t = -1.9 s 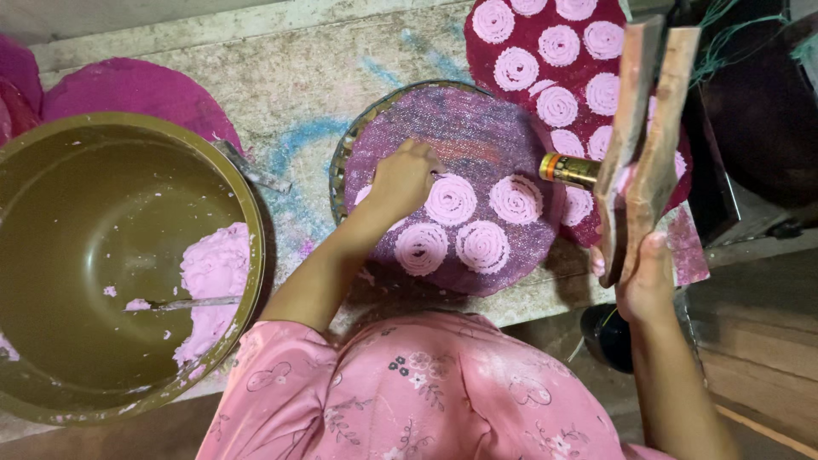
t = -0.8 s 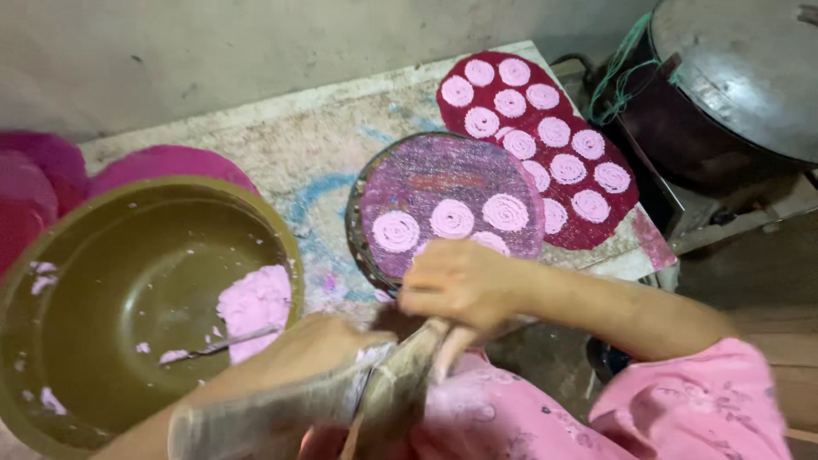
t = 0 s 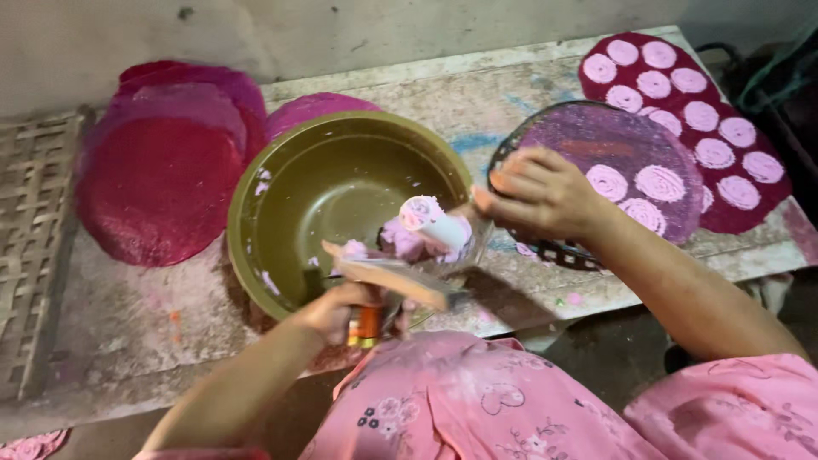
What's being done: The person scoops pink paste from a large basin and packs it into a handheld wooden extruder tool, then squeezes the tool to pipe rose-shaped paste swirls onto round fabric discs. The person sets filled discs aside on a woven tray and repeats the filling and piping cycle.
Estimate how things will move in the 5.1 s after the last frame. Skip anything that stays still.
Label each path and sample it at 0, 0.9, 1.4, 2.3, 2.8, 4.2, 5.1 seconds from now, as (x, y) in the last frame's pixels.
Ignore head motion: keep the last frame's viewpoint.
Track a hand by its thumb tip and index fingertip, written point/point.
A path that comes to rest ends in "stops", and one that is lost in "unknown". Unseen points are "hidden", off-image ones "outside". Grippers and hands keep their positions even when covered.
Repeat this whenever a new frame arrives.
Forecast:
wooden paste extruder with gold nozzle: (390, 275) (291, 236) (284, 246) (278, 239) (337, 228) (326, 206) (332, 214)
metal spoon: hidden (394, 252) (407, 249) (433, 289) (393, 214) stops
left hand: (367, 302)/(396, 294) (318, 263)/(302, 247) (314, 269)/(296, 253) (308, 258)/(291, 242) (347, 244)/(340, 209) (337, 230)/(292, 174) (330, 230)/(332, 215)
right hand: (494, 202)/(473, 190) (402, 246)/(386, 237) (411, 240)/(409, 240) (459, 295)/(436, 294) (411, 214)/(406, 209) (403, 214)/(414, 220) (377, 236)/(368, 223)

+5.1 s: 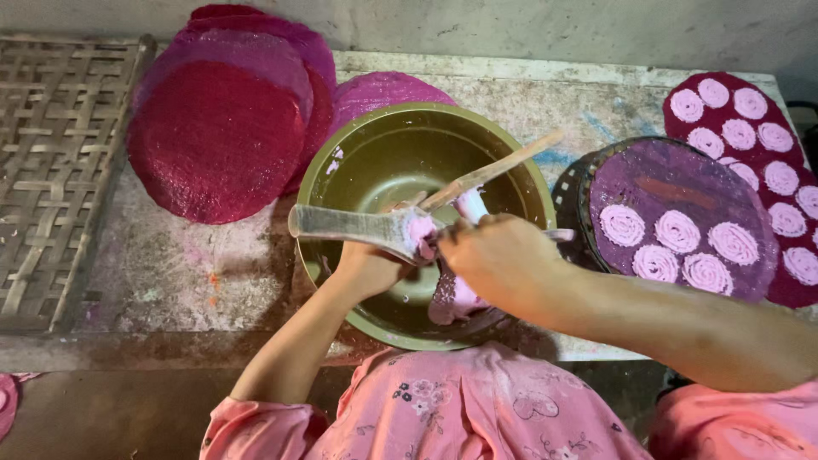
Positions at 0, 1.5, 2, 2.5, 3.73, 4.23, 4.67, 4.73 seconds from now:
wooden paste extruder with gold nozzle: (419, 217) (573, 254) (701, 282) outside (516, 287) (488, 213) (727, 208) (751, 212)
metal spoon: (492, 235) hidden (439, 276) stops
purple mesh disc: (683, 224) (683, 224) (683, 224) (694, 228) (693, 197) stops
dark round perforated tray: (670, 226) (670, 226) (670, 226) (689, 228) (691, 203) stops
left hand: (413, 234)/(419, 218) (520, 297)/(519, 262) (733, 313)/(717, 288) (762, 185)/(781, 151) (462, 241)/(435, 211) (437, 142)/(421, 155) unknown
right hand: (475, 256)/(467, 240) (700, 223)/(719, 137) (765, 305)/(785, 294) outside/(814, 232) (587, 355)/(557, 265) (537, 264)/(525, 224) outside/(737, 237) outside/(757, 250)

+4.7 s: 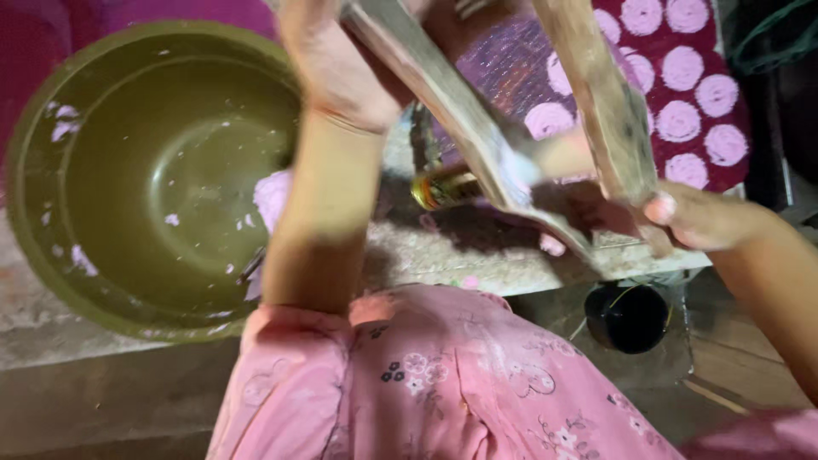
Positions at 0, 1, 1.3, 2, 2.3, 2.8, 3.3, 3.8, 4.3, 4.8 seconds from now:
wooden paste extruder with gold nozzle: (550, 143) (520, 106) (513, 85) (533, 97) (511, 77) (533, 63) (513, 65) (493, 90) (496, 104) (585, 113)
right hand: (639, 200)/(570, 186) (578, 132)/(575, 180) (576, 124)/(565, 166) (595, 129)/(586, 176) (573, 114)/(568, 154) (589, 101)/(569, 129) (580, 99)/(550, 128) (559, 120)/(525, 137) (561, 136)/(525, 146) (637, 171)/(582, 171)

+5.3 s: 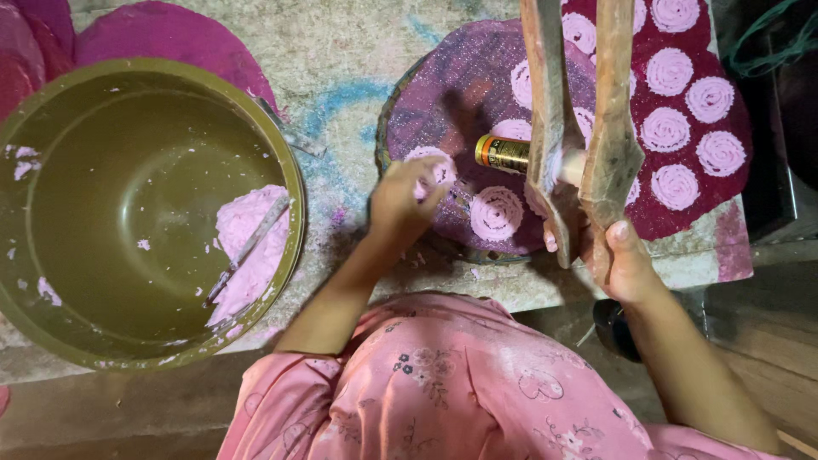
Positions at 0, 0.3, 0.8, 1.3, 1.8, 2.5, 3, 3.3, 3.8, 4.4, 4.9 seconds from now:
wooden paste extruder with gold nozzle: (578, 153) (503, 147) (483, 75) (490, 67) (504, 65) (516, 51) (506, 76) (525, 102) (567, 101) (614, 116) (544, 138)
left hand: (443, 183)/(433, 169) (353, 39)/(445, 13) outside outside outside outside outside (415, 22)/(456, 14) (494, 158)/(496, 156) (504, 117)/(513, 111) (491, 169)/(497, 100)
right hand: (625, 225)/(560, 200) (583, 183)/(530, 207) (540, 98)/(540, 137) (551, 85)/(556, 139) (563, 82)/(564, 140) (571, 68)/(580, 120) (559, 98)/(565, 151) (590, 128)/(579, 175) (629, 140)/(594, 175) (667, 169)/(601, 184) (599, 206)/(546, 197)

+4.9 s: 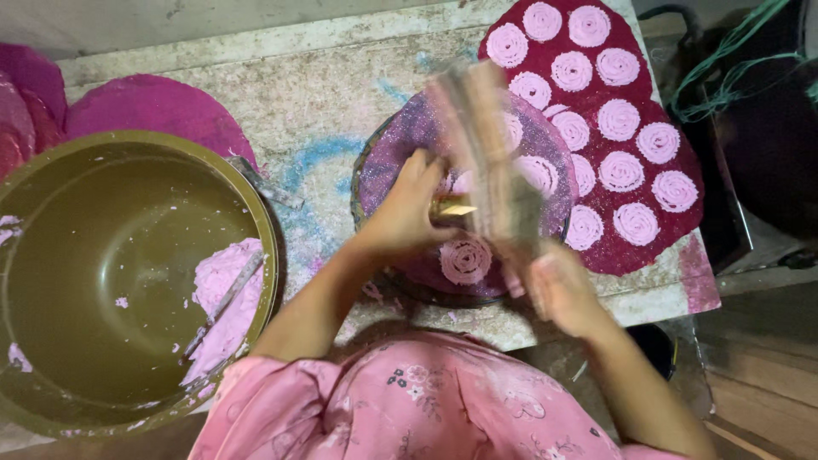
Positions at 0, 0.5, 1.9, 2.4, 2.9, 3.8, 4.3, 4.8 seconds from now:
wooden paste extruder with gold nozzle: (496, 192) (206, 327) (191, 336) (141, 356) outside (313, 300) (539, 315) (682, 281)
purple mesh disc: (468, 192) (468, 192) (468, 192) (468, 192) (468, 192) (468, 192) (456, 201) (453, 214)
dark round perforated tray: (460, 198) (460, 198) (460, 198) (460, 198) (460, 198) (460, 198) (449, 205) (456, 221)
left hand: (452, 220)/(452, 159) (268, 259)/(245, 238) (242, 263)/(229, 249) (198, 302)/(180, 286) outside/(43, 297) (182, 311)/(194, 272) (367, 162)/(356, 137) (357, 207)/(365, 196)
right hand: (548, 255)/(505, 244) (452, 201)/(454, 192) (456, 191)/(461, 190) (354, 224)/(345, 216) (164, 298)/(136, 297) (308, 394)/(311, 365) (521, 409)/(485, 356) (660, 353)/(616, 342)

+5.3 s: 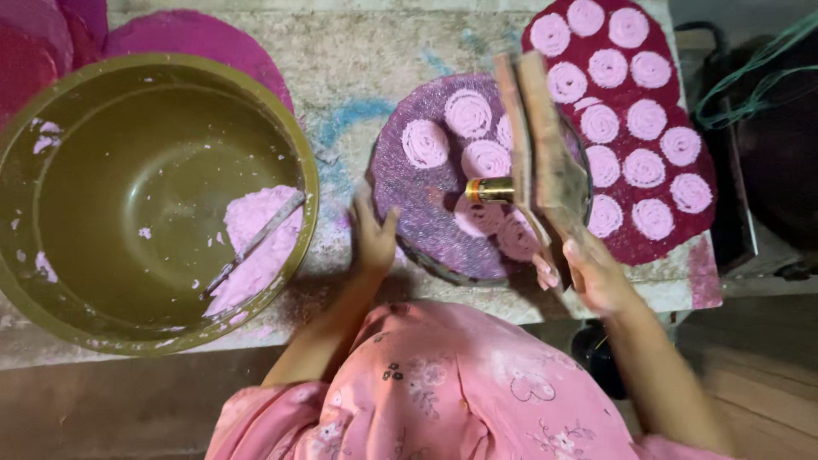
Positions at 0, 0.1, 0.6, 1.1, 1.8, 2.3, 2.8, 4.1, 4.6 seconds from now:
wooden paste extruder with gold nozzle: (539, 176) (506, 181) (446, 167) (431, 156) (437, 174) (419, 175) (477, 163) (408, 190) (53, 451)
left hand: (395, 198)/(364, 170) (392, 176)/(351, 144) (321, 98)/(363, 117) (313, 91)/(351, 113) (314, 100)/(350, 122) (302, 97)/(338, 120) (345, 83)/(403, 106) (223, 253)/(223, 203) (60, 450)/(108, 415)
right hand: (571, 244)/(533, 220) (553, 232)/(511, 219) (500, 181)/(504, 214) (480, 177)/(495, 201) (493, 185)/(495, 212) (473, 189)/(482, 219) (535, 188)/(541, 226) (423, 287)/(407, 251) (112, 459)/(147, 374)

